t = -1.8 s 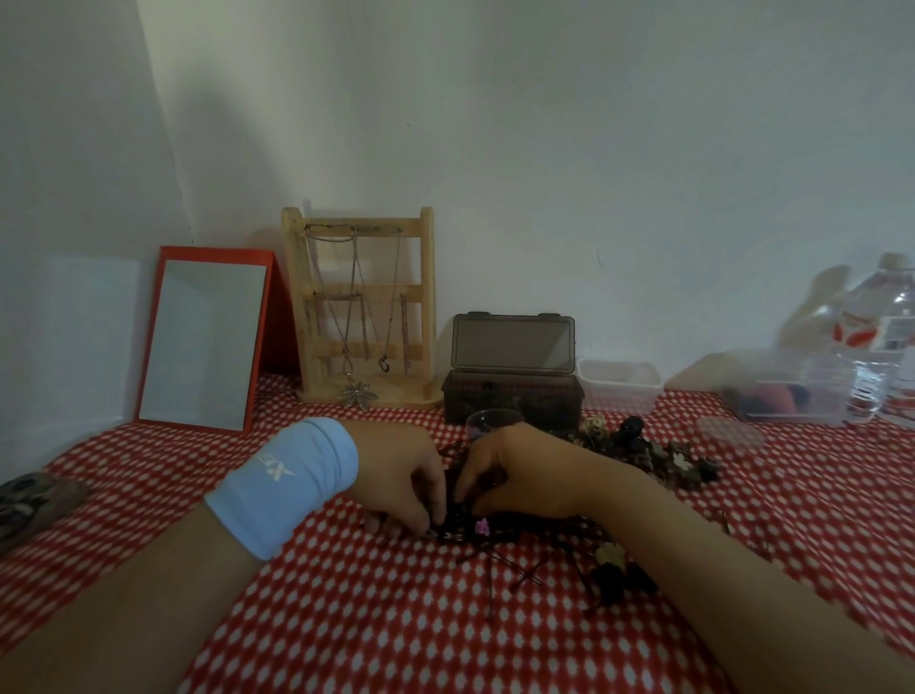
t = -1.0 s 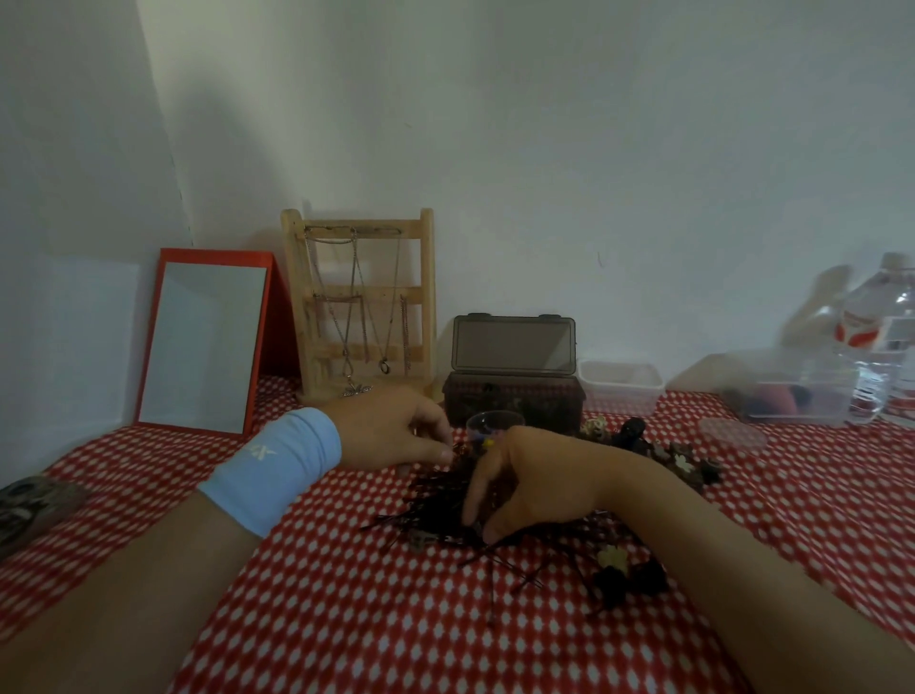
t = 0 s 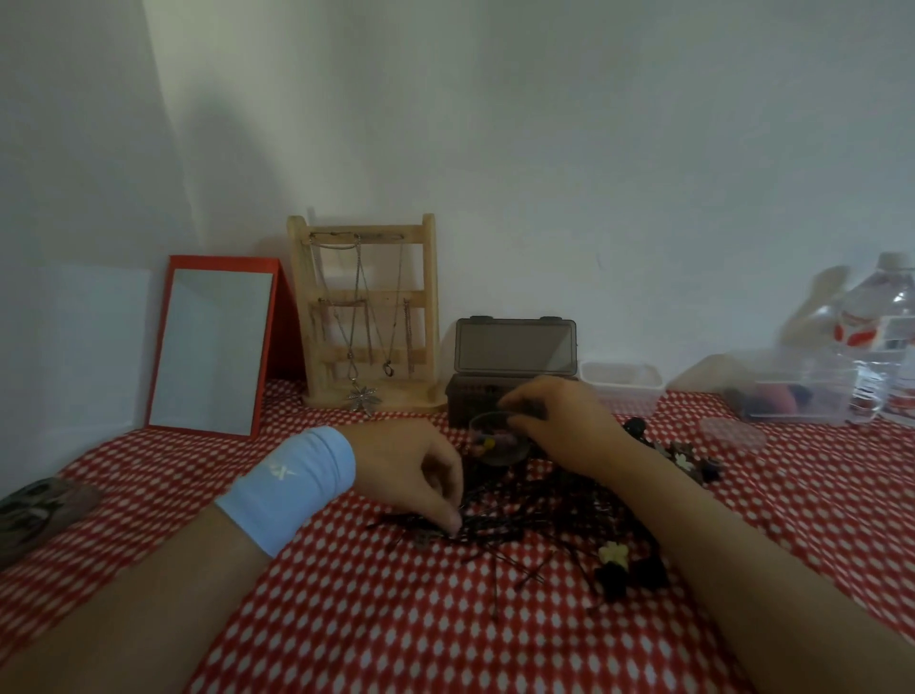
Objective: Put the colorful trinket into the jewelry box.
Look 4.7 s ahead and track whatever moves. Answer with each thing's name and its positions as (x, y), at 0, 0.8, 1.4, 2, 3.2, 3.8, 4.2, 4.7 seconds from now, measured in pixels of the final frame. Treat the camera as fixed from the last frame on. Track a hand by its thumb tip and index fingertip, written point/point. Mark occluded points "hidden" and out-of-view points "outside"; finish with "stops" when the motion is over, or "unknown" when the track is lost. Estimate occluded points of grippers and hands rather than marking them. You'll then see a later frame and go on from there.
left hand: (465, 520)/(461, 508) (455, 466)/(473, 485) (489, 361)/(495, 355) (562, 416)/(565, 415) (548, 415)/(557, 409) (518, 426)/(496, 402) (513, 434)/(520, 392) (578, 472)/(566, 468)
right hand: (510, 416)/(497, 400) (513, 524)/(512, 518) (507, 393)/(496, 383) (580, 427)/(561, 430) (562, 390)/(549, 391) (533, 392)/(520, 396) (563, 422)/(542, 426) (572, 431)/(569, 433)

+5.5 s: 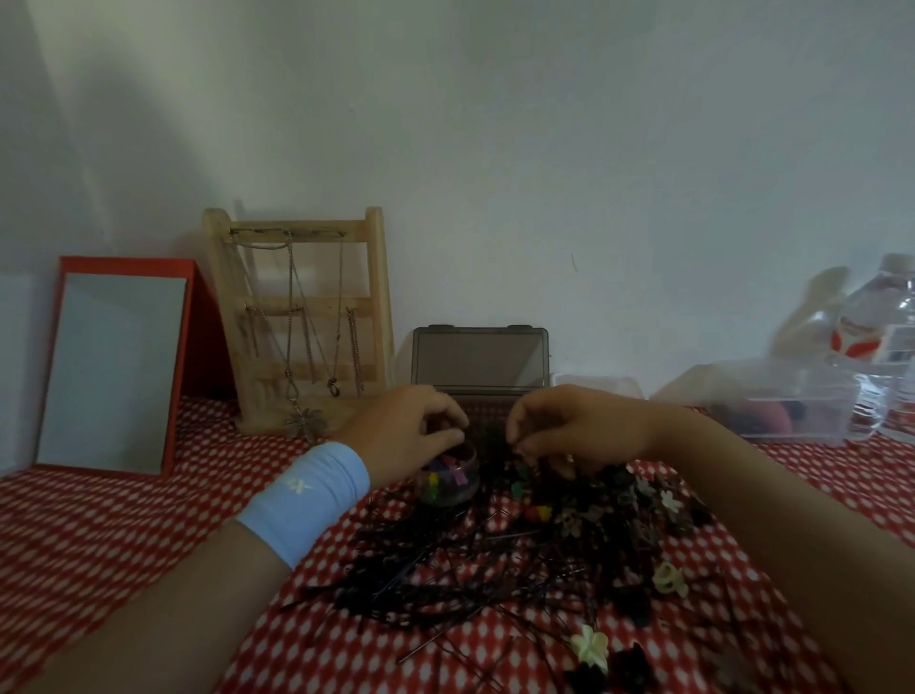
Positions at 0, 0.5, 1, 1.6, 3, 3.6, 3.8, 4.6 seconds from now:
left hand: (465, 429)/(471, 421) (462, 452)/(460, 414) (510, 462)/(509, 455) (525, 479)/(534, 471) (486, 468)/(481, 413) (476, 464)/(475, 437) (461, 473)/(473, 434) (495, 475)/(490, 436)
right hand: (521, 444)/(510, 441) (457, 440)/(449, 420) (526, 468)/(510, 460) (547, 488)/(524, 474) (488, 426)/(483, 413) (514, 470)/(493, 455) (516, 465)/(489, 445) (502, 465)/(487, 450)

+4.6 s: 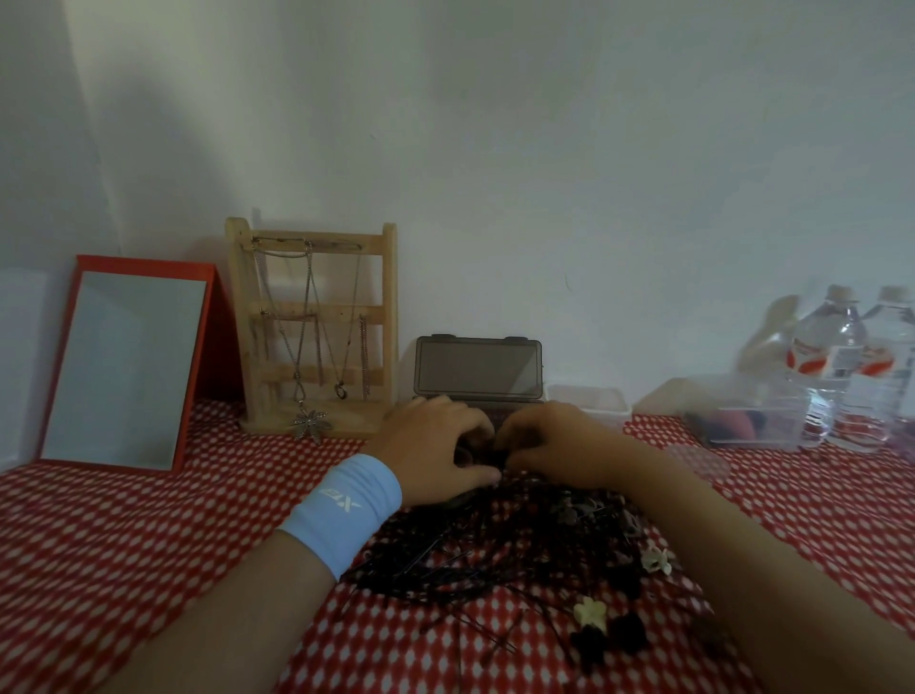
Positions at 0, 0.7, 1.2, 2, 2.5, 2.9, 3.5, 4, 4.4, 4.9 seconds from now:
left hand: (502, 468)/(495, 434) (471, 410)/(471, 398) (441, 416)/(452, 412) (485, 451)/(496, 432) (523, 447)/(528, 434) (449, 439)/(460, 435) (475, 475)/(477, 427) (552, 479)/(560, 473) (590, 499)/(589, 489) (541, 494)/(540, 488)
right hand: (506, 461)/(492, 448) (529, 500)/(514, 491) (493, 451)/(488, 453) (506, 487)/(493, 481) (528, 452)/(523, 443) (556, 518)/(536, 503) (498, 387)/(500, 368) (579, 509)/(566, 495) (597, 474)/(577, 465) (587, 482)/(563, 486)

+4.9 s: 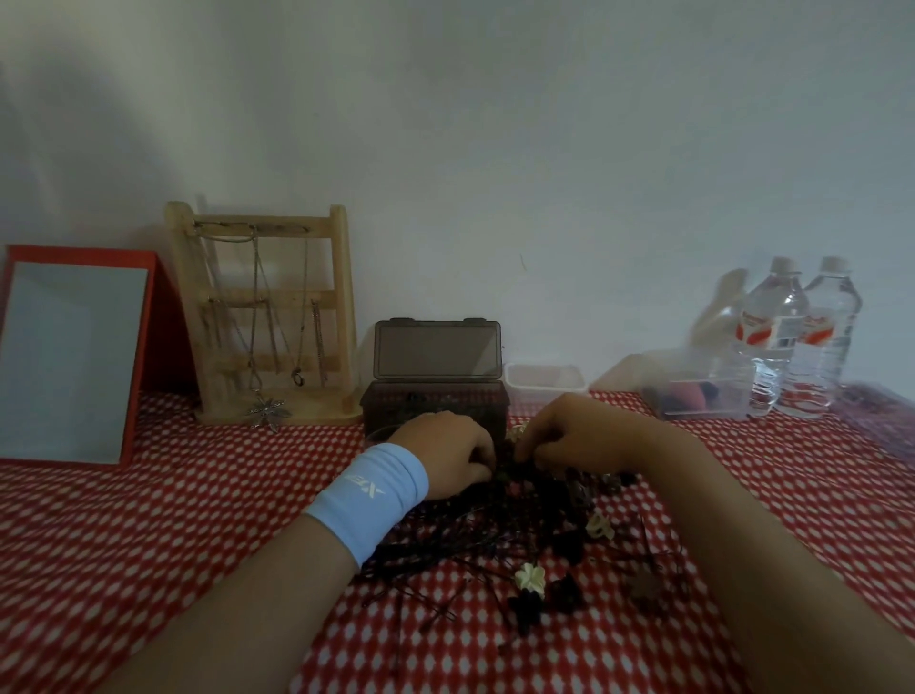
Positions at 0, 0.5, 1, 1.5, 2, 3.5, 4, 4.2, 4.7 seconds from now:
small clear round jar: hidden hidden hidden (398, 459) (406, 455) (460, 456) stops
left hand: (492, 469)/(494, 464) (495, 480)/(494, 464) (488, 456)/(494, 438) (405, 434)/(413, 415) (403, 447)/(412, 410) (463, 412)/(466, 383) (523, 402)/(518, 368) (514, 369)/(510, 353) (473, 387)/(473, 378)
right hand: (537, 455)/(515, 461) (522, 482)/(512, 477) (513, 485)/(499, 476) (502, 468)/(493, 466) (406, 405)/(401, 394) (515, 426)/(518, 421) (515, 384)/(514, 387) (498, 351)/(500, 360) (487, 447)/(509, 432)

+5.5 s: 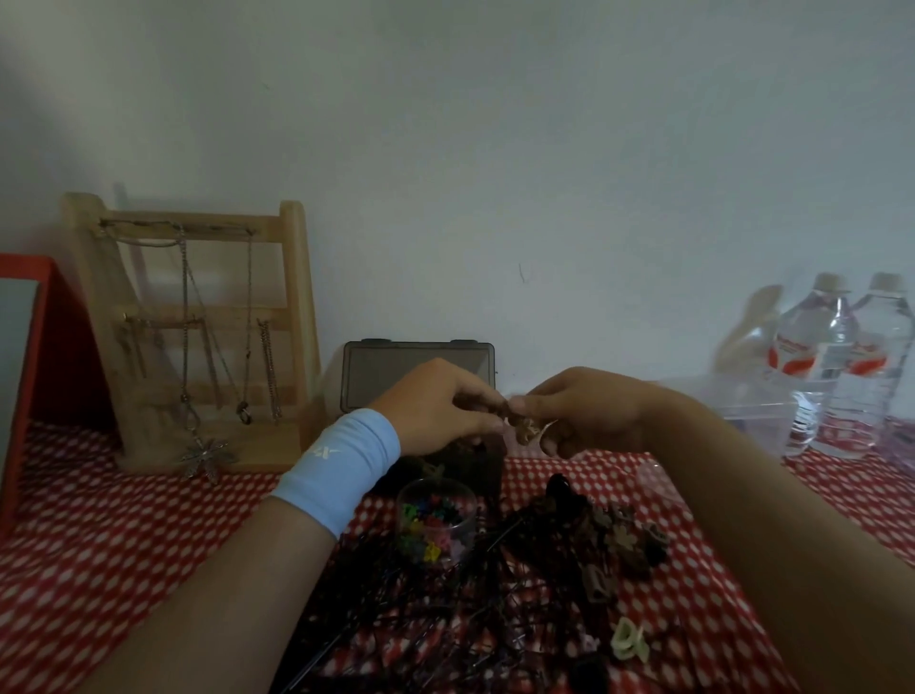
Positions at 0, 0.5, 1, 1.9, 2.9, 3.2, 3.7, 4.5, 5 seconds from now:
gold openwork hair clip: (529, 428) hidden hidden (467, 407) (494, 555) hidden hidden hidden hidden
left hand: (504, 422)/(512, 413) (463, 495)/(455, 490) (508, 462)/(510, 453) (458, 382)/(465, 401) (489, 483)/(496, 475) (511, 570)/(513, 543) (462, 437)/(467, 415) (535, 467)/(543, 446) (483, 430)/(490, 409)
right hand: (510, 411)/(515, 436) (517, 447)/(512, 440) (536, 516)/(530, 498) (481, 401)/(477, 402) (496, 419)/(489, 400) (539, 522)/(542, 505) (543, 506)/(537, 497) (533, 469)/(508, 439) (610, 515)/(574, 503)

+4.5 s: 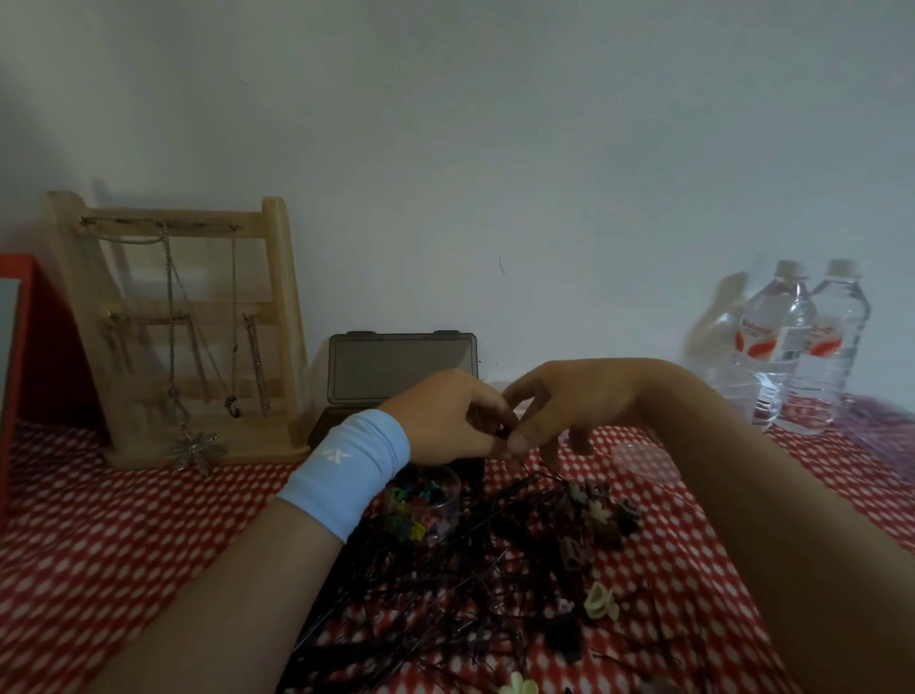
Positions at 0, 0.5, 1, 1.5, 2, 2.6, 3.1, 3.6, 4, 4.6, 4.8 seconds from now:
left hand: (514, 448)/(521, 428) (466, 416)/(472, 396) (570, 508)/(583, 485) (587, 484)/(583, 466) (583, 503)/(595, 505) (541, 432)/(551, 411) (444, 417)/(453, 407) (433, 409)/(446, 394) (533, 453)/(541, 447) (550, 498)/(542, 492) (586, 536)/(601, 527)
right hand: (512, 450)/(488, 424) (585, 491)/(552, 482) (622, 469)/(591, 455) (617, 475)/(587, 449) (617, 525)/(606, 503) (592, 479)/(594, 470) (566, 444)/(563, 442) (467, 398)/(456, 356) (565, 487)/(546, 471) (611, 525)/(579, 515) (598, 535)/(576, 519)

